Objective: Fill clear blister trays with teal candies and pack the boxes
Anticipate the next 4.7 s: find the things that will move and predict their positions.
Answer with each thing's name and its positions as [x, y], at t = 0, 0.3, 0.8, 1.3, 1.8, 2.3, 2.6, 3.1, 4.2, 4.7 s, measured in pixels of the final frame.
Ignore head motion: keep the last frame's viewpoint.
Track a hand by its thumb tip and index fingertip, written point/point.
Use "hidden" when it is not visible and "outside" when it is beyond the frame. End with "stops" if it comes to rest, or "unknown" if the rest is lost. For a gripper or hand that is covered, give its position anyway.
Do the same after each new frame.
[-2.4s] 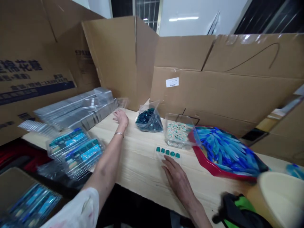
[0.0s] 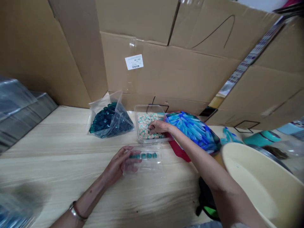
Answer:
right hand: [150, 134]/[150, 131] [147, 131]/[148, 131] [148, 129]/[147, 128] [147, 137]/[145, 136] [155, 132]/[153, 133] [152, 135]/[149, 136] [152, 137]/[151, 138] [152, 137]/[150, 137] [151, 135]/[151, 134] [148, 134]/[148, 132]

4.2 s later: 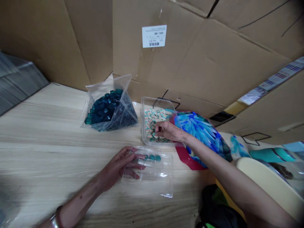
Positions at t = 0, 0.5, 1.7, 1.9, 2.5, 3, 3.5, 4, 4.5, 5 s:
right hand: [157, 135]/[157, 134] [154, 133]/[154, 131] [157, 137]/[155, 137] [156, 131]/[156, 130] [152, 134]/[150, 134] [154, 132]/[154, 129] [153, 134]/[150, 135] [152, 136]/[151, 136] [161, 131]/[158, 129] [162, 136]/[159, 139]

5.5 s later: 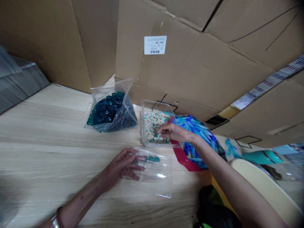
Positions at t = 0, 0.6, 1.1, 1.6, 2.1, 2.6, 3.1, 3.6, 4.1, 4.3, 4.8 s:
clear plastic blister tray: [147, 173] [148, 173] [148, 172] [145, 171] [156, 202] outside outside [159, 227] [156, 227] outside [145, 204]
small white and green packet: [159, 134] [155, 129] [158, 126] [151, 150] [143, 206] outside outside outside outside outside [130, 217]
left hand: [135, 156]/[137, 153] [134, 156]/[136, 154] [134, 156]/[136, 154] [135, 157]/[137, 154] [143, 184]/[144, 175] [147, 209]/[146, 199] [147, 207]/[150, 202] [145, 207]/[147, 197] [143, 205]/[146, 197] [140, 203]/[144, 192] [125, 198]/[128, 184]
right hand: [161, 137]/[158, 137] [158, 131]/[155, 127] [161, 128]/[156, 121] [154, 154]/[152, 144] [144, 211]/[140, 207] outside outside outside outside outside/[149, 227] [152, 190]/[146, 188]

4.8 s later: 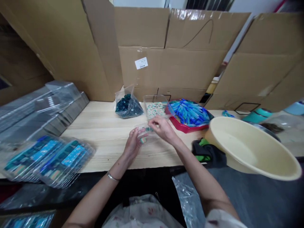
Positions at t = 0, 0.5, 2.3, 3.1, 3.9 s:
clear plastic blister tray: [149, 132] [149, 131] [163, 139] [160, 139] [147, 140]
small white and green packet: [143, 139] [143, 138] [156, 143] [154, 143] [140, 144]
light blue sachet: hidden hidden hidden [164, 138] [152, 140]
left hand: [139, 129]/[140, 129] [136, 130]/[137, 127] [157, 133]/[160, 132] [150, 133]/[151, 132] [137, 135]/[139, 133]
right hand: [150, 124]/[148, 125] [146, 141]/[144, 138] unknown

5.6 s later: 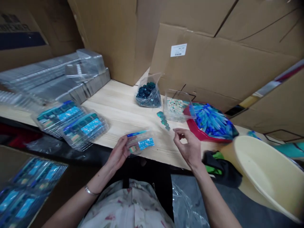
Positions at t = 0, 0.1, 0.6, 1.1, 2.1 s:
clear plastic blister tray: [141, 143] [143, 142] [144, 139] [123, 144] [81, 128]
clear insert with five teal candies: [164, 121] [163, 118] [144, 132] [124, 137] [80, 123]
small white and green packet: [133, 149] [135, 150] [137, 147] [113, 155] [73, 138]
light blue sachet: [146, 144] [147, 143] [150, 139] [130, 146] [89, 127]
slim blue tube: [136, 134] [137, 134] [135, 132] [115, 134] [70, 124]
left hand: [128, 137]/[130, 136] [130, 137]/[132, 137] [127, 134]/[135, 133] [107, 139]/[111, 135] [47, 133]/[74, 132]
right hand: [175, 135]/[173, 134] [172, 137]/[172, 137] [146, 148]/[148, 151] unknown

